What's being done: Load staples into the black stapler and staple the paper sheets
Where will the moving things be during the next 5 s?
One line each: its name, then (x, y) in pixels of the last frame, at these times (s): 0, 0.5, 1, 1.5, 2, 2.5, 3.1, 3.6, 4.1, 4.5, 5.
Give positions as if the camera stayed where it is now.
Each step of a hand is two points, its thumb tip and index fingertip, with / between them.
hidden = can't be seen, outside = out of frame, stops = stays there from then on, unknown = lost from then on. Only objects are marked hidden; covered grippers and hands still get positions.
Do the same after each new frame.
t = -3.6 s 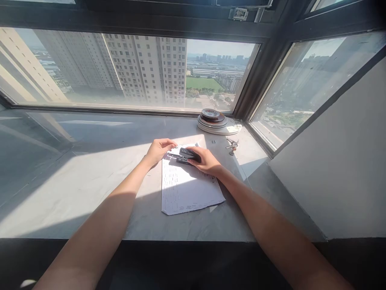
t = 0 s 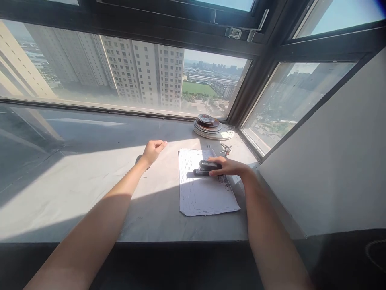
black stapler: (208, 168) (147, 178) (147, 178) (147, 178) (147, 178) (147, 178) (147, 178) (147, 178) (158, 179) (173, 164) (190, 153)
left hand: (167, 143)/(156, 151) (136, 133)/(133, 146) (106, 152)/(107, 154) (96, 163)/(98, 157) (95, 163)/(98, 158) (95, 162)/(98, 158) (96, 163)/(98, 158) (95, 162)/(97, 159) (96, 161)/(97, 158) (96, 160)/(96, 158) (121, 169)/(130, 163)
right hand: (209, 172)/(206, 166) (205, 152)/(204, 147) (152, 155)/(155, 147) (160, 159)/(161, 148) (174, 157)/(175, 149) (153, 154)/(155, 143) (137, 163)/(135, 151) (152, 156)/(150, 147) (156, 182)/(156, 171) (171, 167)/(170, 160) (189, 155)/(189, 148)

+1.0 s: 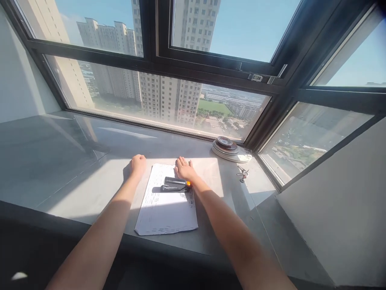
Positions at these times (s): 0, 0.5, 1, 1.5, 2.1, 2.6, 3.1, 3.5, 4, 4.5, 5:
black stapler: (176, 185) (176, 185) (176, 185) (176, 185) (176, 185) (176, 185) (187, 192) (200, 181) (213, 173) (210, 178) (216, 205)
white paper sheets: (168, 202) (168, 202) (168, 202) (168, 202) (168, 202) (168, 202) (168, 202) (168, 202) (168, 202) (185, 205) (183, 207)
left hand: (143, 161)/(144, 163) (134, 169)/(135, 164) (133, 169)/(135, 165) (134, 168)/(135, 165) (134, 169)/(135, 165) (134, 168)/(134, 165) (134, 168)/(134, 165) (134, 167)/(134, 165) (155, 177)/(161, 174) (176, 195)/(179, 185) (176, 195)/(180, 186)
right hand: (177, 169)/(179, 161) (183, 173)/(184, 164) (196, 174)/(197, 166) (179, 168)/(180, 158) (166, 174)/(164, 163) (178, 170)/(176, 162) (183, 194)/(183, 184) (196, 183)/(196, 176) (210, 174)/(210, 168) (209, 180)/(207, 172) (213, 205)/(209, 196)

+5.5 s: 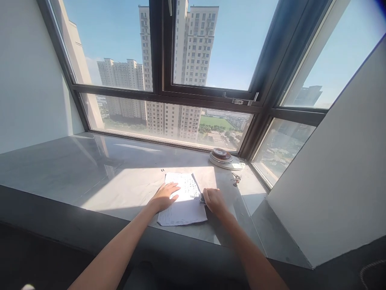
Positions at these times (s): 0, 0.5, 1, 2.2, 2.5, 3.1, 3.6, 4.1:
black stapler: (206, 198) (204, 198) (203, 197) (205, 202) (207, 201) (207, 204) (214, 201) (182, 190)
left hand: (177, 195)/(181, 189) (176, 195)/(180, 189) (176, 195)/(180, 190) (177, 195)/(180, 190) (177, 195)/(180, 190) (178, 195)/(180, 190) (178, 195)/(181, 190) (169, 191)/(174, 183)
right hand: (205, 189)/(206, 201) (206, 190)/(208, 202) (204, 192)/(205, 201) (209, 188)/(208, 201) (213, 188)/(211, 200) (212, 192)/(214, 203) (215, 201)/(219, 199) (184, 192)/(187, 189)

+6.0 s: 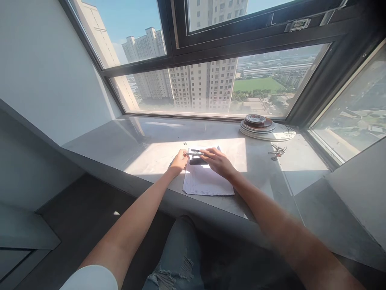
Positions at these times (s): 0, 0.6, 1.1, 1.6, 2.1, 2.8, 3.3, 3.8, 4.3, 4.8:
black stapler: (198, 157) (204, 157) (209, 157) (209, 157) (209, 157) (209, 157) (216, 150) stops
strip of staples: hidden hidden (206, 143) hidden hidden (234, 147) stops
strip of staples: (185, 144) (185, 144) (185, 144) (185, 144) (185, 142) (199, 141) (197, 138) (202, 147) (200, 147) hidden
right hand: (207, 158)/(198, 158) (208, 162)/(209, 159) (219, 145)/(217, 142) (224, 142)/(224, 142) (237, 147)/(235, 148) (213, 154)/(211, 148) (217, 152)/(217, 148) stops

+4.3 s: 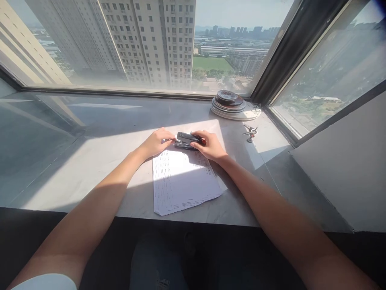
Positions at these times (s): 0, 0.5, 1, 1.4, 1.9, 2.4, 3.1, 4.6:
black stapler: (189, 142) (190, 140) (192, 139) (193, 138) (189, 141) (185, 146) (183, 148) (185, 149)
left hand: (174, 141)/(178, 143) (168, 142)/(171, 138) (168, 142)/(169, 137) (169, 139)/(171, 137) (174, 143)/(173, 142) (175, 148)/(173, 147) (172, 137)/(169, 142) (171, 140)/(170, 147)
right hand: (191, 144)/(189, 138) (192, 143)/(190, 137) (194, 140)/(192, 133) (195, 139)/(193, 133) (192, 141)/(190, 134) (189, 145)/(185, 139) (186, 151)/(184, 145) (212, 172)/(209, 171)

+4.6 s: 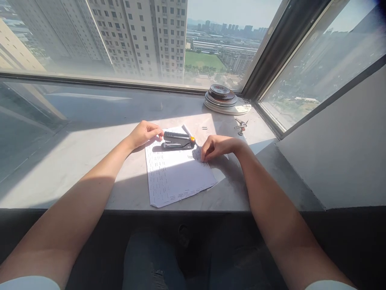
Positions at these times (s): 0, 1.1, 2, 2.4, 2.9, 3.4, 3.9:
left hand: (164, 132)/(163, 139) (163, 140)/(165, 142) stops

